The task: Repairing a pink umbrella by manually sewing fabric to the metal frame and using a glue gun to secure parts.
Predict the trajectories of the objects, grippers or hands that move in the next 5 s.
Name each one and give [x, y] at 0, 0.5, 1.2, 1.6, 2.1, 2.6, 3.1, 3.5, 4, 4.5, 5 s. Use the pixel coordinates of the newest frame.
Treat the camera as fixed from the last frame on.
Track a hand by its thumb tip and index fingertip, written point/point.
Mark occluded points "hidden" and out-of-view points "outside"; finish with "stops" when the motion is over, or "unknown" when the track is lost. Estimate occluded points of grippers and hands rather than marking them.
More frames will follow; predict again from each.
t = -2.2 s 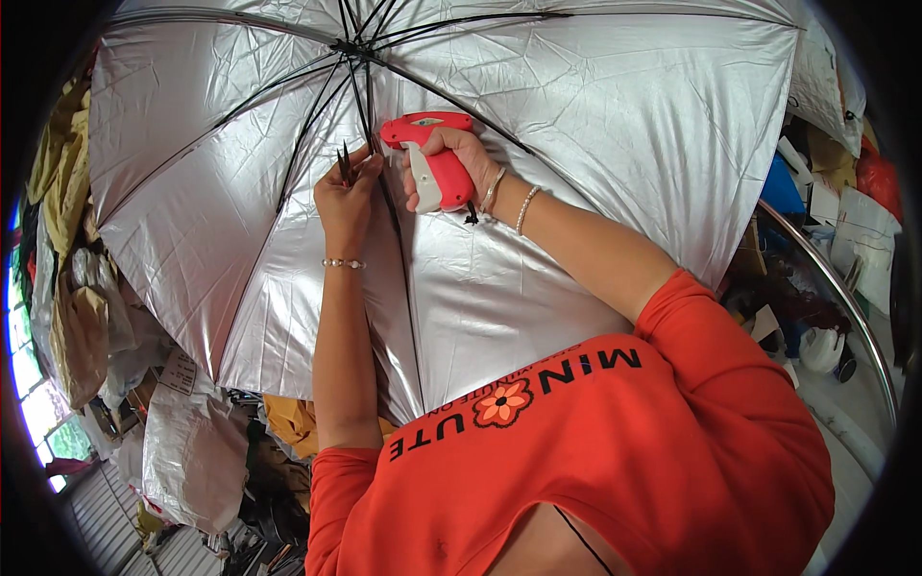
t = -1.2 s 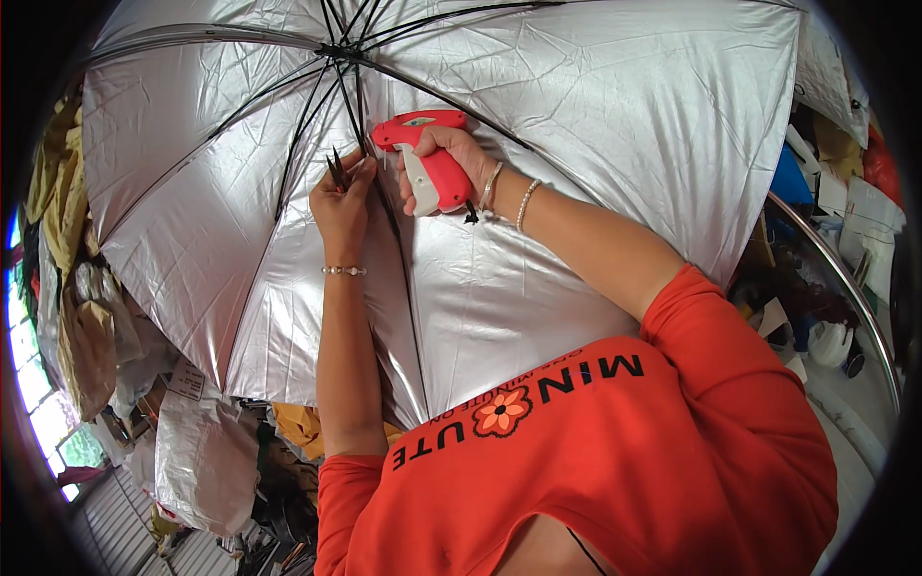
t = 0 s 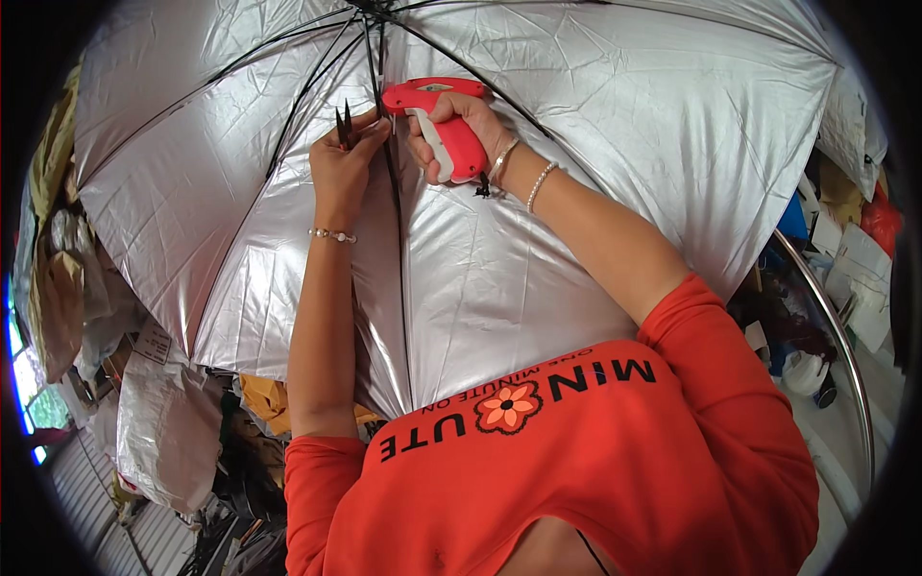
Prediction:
pink umbrella with silver lining: [425, 137] [402, 125] [321, 12] outside [333, 48] [356, 70] [392, 76] [424, 103] [439, 115] [452, 120] [448, 122]
red tagging gun: [447, 127] [439, 120] [515, 217] hidden [834, 199] [432, 117] [437, 114] [433, 126] [446, 130] [475, 122] [481, 124]
orange-handled thread snips: [344, 130] [343, 131] [310, 117] outside [377, 71] [340, 128] [355, 139] [345, 122] [355, 119] [370, 117] [372, 116]
left hand: [381, 141]/[377, 126] [379, 142]/[372, 129] [348, 132]/[334, 107] outside [430, 106]/[427, 92] [359, 161]/[353, 138] [386, 144]/[371, 123] [389, 133]/[370, 116] [397, 129]/[384, 115] [403, 125]/[396, 118] [407, 126]/[398, 118]
right hand: [431, 126]/[410, 141] [430, 125]/[414, 143] [510, 253]/[492, 241] [879, 272]/[862, 201] [805, 239]/[801, 197] [394, 177]/[390, 149] [433, 119]/[408, 130] [422, 118]/[408, 141] [434, 121]/[417, 146] [463, 120]/[436, 138] [465, 125]/[444, 142]

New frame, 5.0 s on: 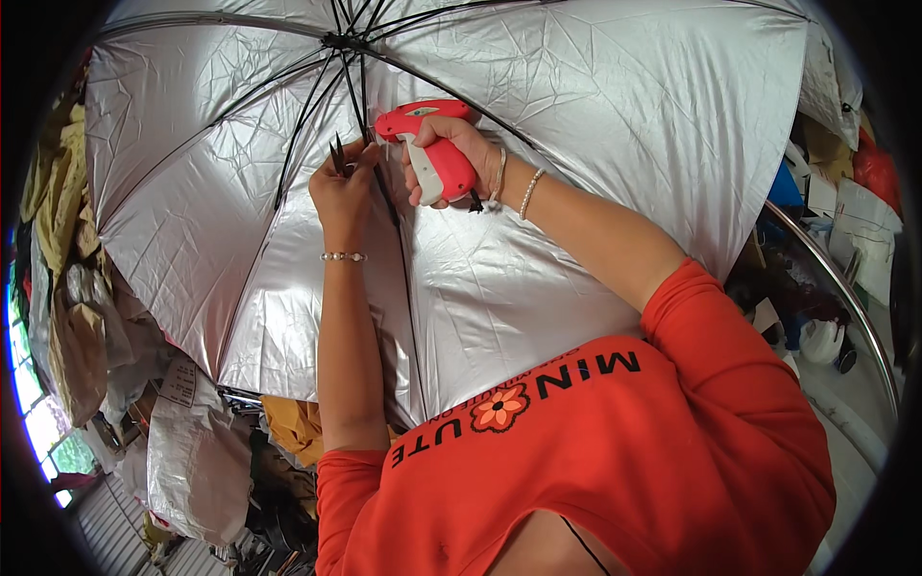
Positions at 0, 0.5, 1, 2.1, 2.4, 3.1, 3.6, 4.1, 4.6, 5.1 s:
pink umbrella with silver lining: [411, 151] [403, 151] [332, 100] [236, 132] [288, 134] [330, 135] [336, 129] [361, 147] [366, 163] [366, 157]
red tagging gun: [435, 148] [426, 145] [377, 159] [791, 29] [754, 59] [752, 53] [412, 6] [381, 170] [384, 178] [382, 182]
orange-handled thread snips: [339, 158] [337, 160] [331, 171] [297, 115] [276, 129] [252, 183] [304, 204] [302, 190] stops
left hand: [371, 162]/[364, 156] [369, 166]/[366, 159] [350, 181]/[331, 169] [335, 127]/[335, 108] [314, 149]/[309, 134] [288, 175]/[296, 166] [331, 207]/[324, 190] [336, 191]/[322, 176] stops
right hand: [420, 153]/[404, 172] [410, 154]/[400, 170] [380, 168]/[372, 189] [781, 46]/[766, 30] [741, 81]/[727, 39] [732, 84]/[725, 57] [394, 158]/[373, 107] [359, 175]/[356, 185] [359, 185]/[361, 193] [361, 185]/[362, 187]

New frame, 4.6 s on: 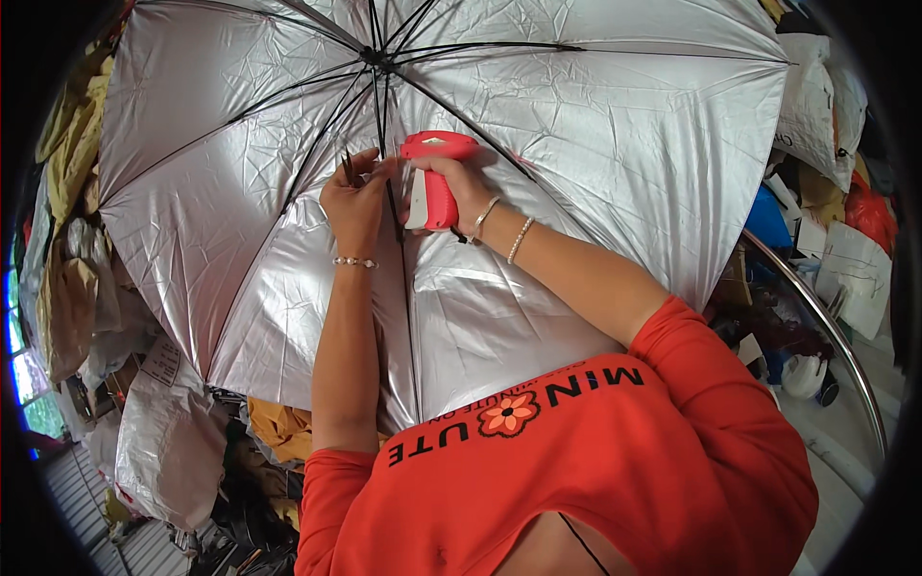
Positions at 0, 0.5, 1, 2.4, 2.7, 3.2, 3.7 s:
pink umbrella with silver lining: [418, 158] [417, 154] [420, 151] [407, 128] [395, 121] [414, 114] [465, 132]
red tagging gun: [435, 174] [433, 178] [446, 173] [444, 163] [438, 163] [484, 209] [808, 243]
orange-handled thread snips: [349, 170] [351, 170] [359, 170] [360, 171] [355, 167] [367, 158] [342, 140]
left hand: [385, 176]/[376, 166] [385, 177]/[378, 167] [390, 173]/[382, 168] [391, 176]/[386, 171] [386, 176]/[381, 171] [389, 177]/[363, 140] [366, 155]/[373, 162]
right hand: [414, 177]/[409, 185] [415, 177]/[412, 180] [436, 170]/[414, 188] [434, 169]/[425, 185] [431, 167]/[424, 185] [466, 223]/[456, 239] [790, 254]/[774, 241]

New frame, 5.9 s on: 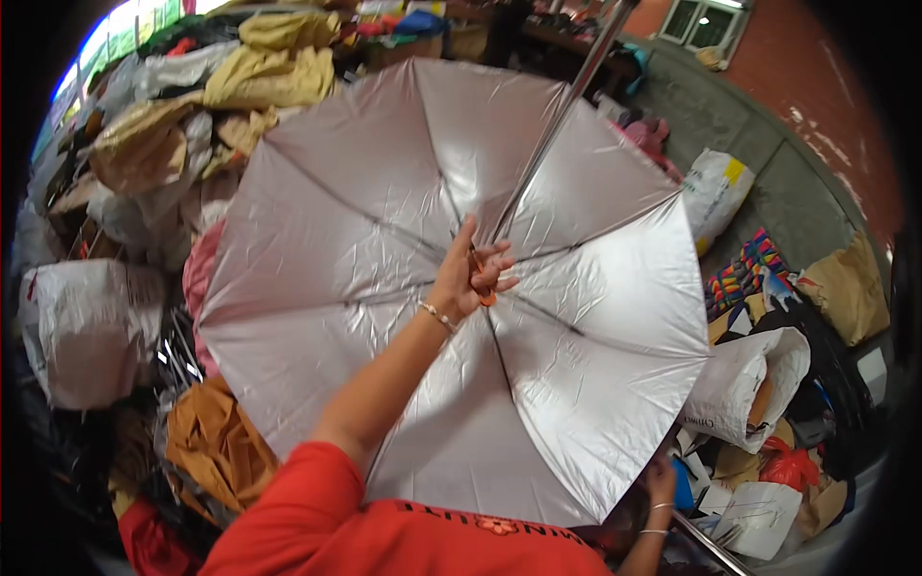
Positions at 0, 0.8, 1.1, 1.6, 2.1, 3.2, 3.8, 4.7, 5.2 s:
pink umbrella with silver lining: [461, 281] outside [345, 9] hidden hidden outside [539, 70] [565, 125] [526, 135]
orange-handled thread snips: [478, 274] [418, 61] [293, 103] hidden hidden [291, 29] [305, 76] [353, 105] [353, 99]
left hand: [487, 246]/[507, 267] [479, 99]/[484, 94] [334, 112]/[354, 116] unknown
right hand: [648, 475]/[649, 469] [547, 445]/[505, 443] [540, 450]/[524, 446] [543, 464]/[522, 454] [548, 481]/[530, 471] [540, 462]/[519, 454] [621, 437]/[595, 439] [590, 458]/[573, 463] [589, 449]/[576, 450]

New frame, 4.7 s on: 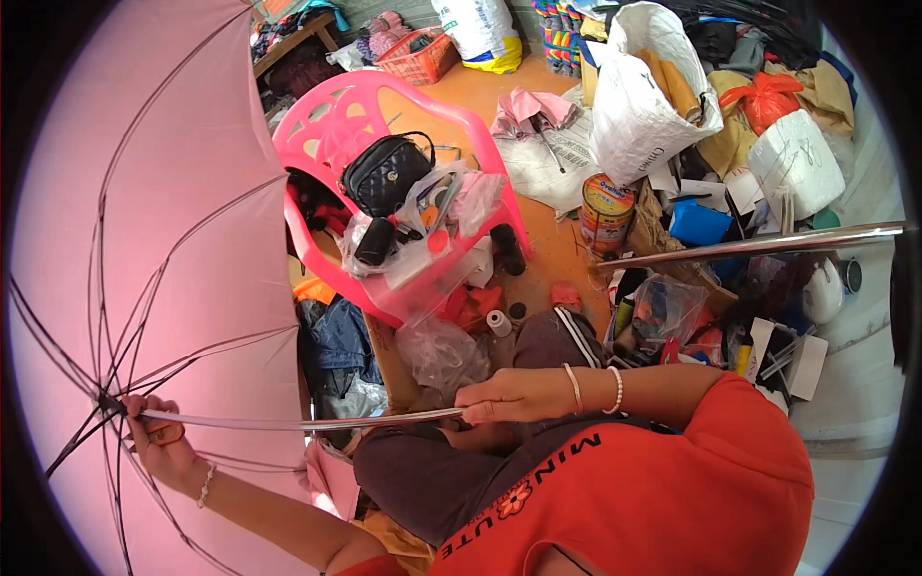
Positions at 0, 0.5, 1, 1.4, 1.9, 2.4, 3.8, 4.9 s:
pink umbrella with silver lining: [166, 331] [166, 358] [184, 319] [262, 301] [259, 353] [305, 324] [536, 19] [542, 124]
orange-handled thread snips: [153, 431] [151, 418] [258, 368] [322, 354] [275, 376] [348, 363] [424, 437] [289, 453]
left hand: [138, 427]/[136, 407] [125, 415]/[127, 397] [217, 362]/[237, 339] [293, 343]/[311, 329] [256, 371]/[262, 375] [316, 349]/[332, 344] [423, 421]/[442, 411] [303, 449]/[301, 443]
right hand: [472, 426]/[477, 431] [467, 417]/[472, 417] [396, 390]/[410, 407] [454, 394]/[467, 398] [487, 294]/[459, 256] [374, 363]/[376, 357] [612, 99]/[613, 93] [509, 329]/[512, 332]

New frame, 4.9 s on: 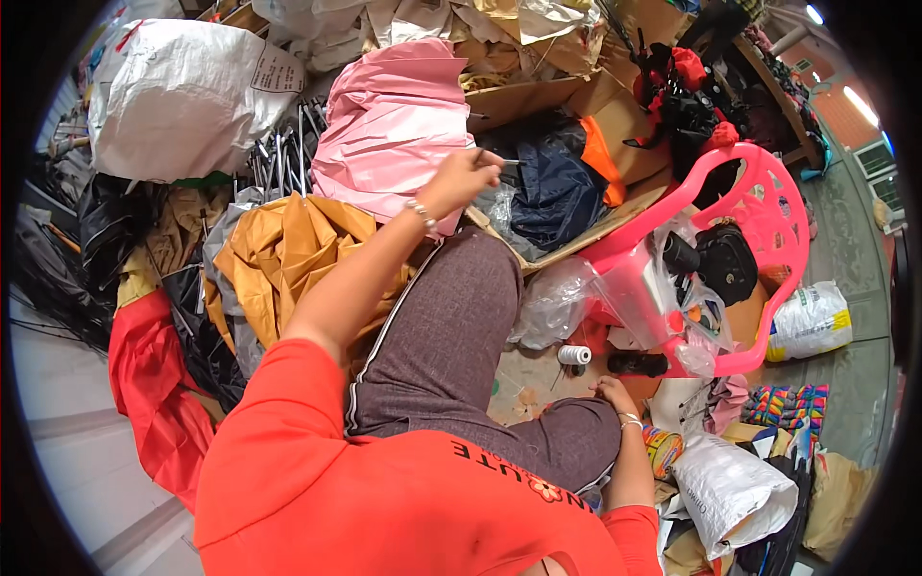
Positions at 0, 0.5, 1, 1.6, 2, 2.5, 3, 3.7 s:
orange-handled thread snips: [483, 158] hidden hidden hidden hidden [858, 230] [667, 224] [467, 112]
second pink umbrella with silver lining: [392, 144] [388, 145] [374, 145] [345, 155] [494, 179] [573, 258] [589, 314] [599, 292]
left hand: [496, 182]/[498, 177] [507, 180]/[509, 171] [468, 174]/[468, 166] [381, 48]/[396, 20] [790, 15]/[776, 4] [829, 314]/[834, 277] [666, 275]/[684, 238] [474, 127]/[472, 121]
right hand: [598, 395]/[594, 398] [592, 391]/[585, 395] [584, 382]/[579, 384] [596, 388]/[593, 390] [645, 334]/[641, 329] [783, 301]/[790, 272] [759, 361]/[756, 345] [788, 385]/[791, 365]

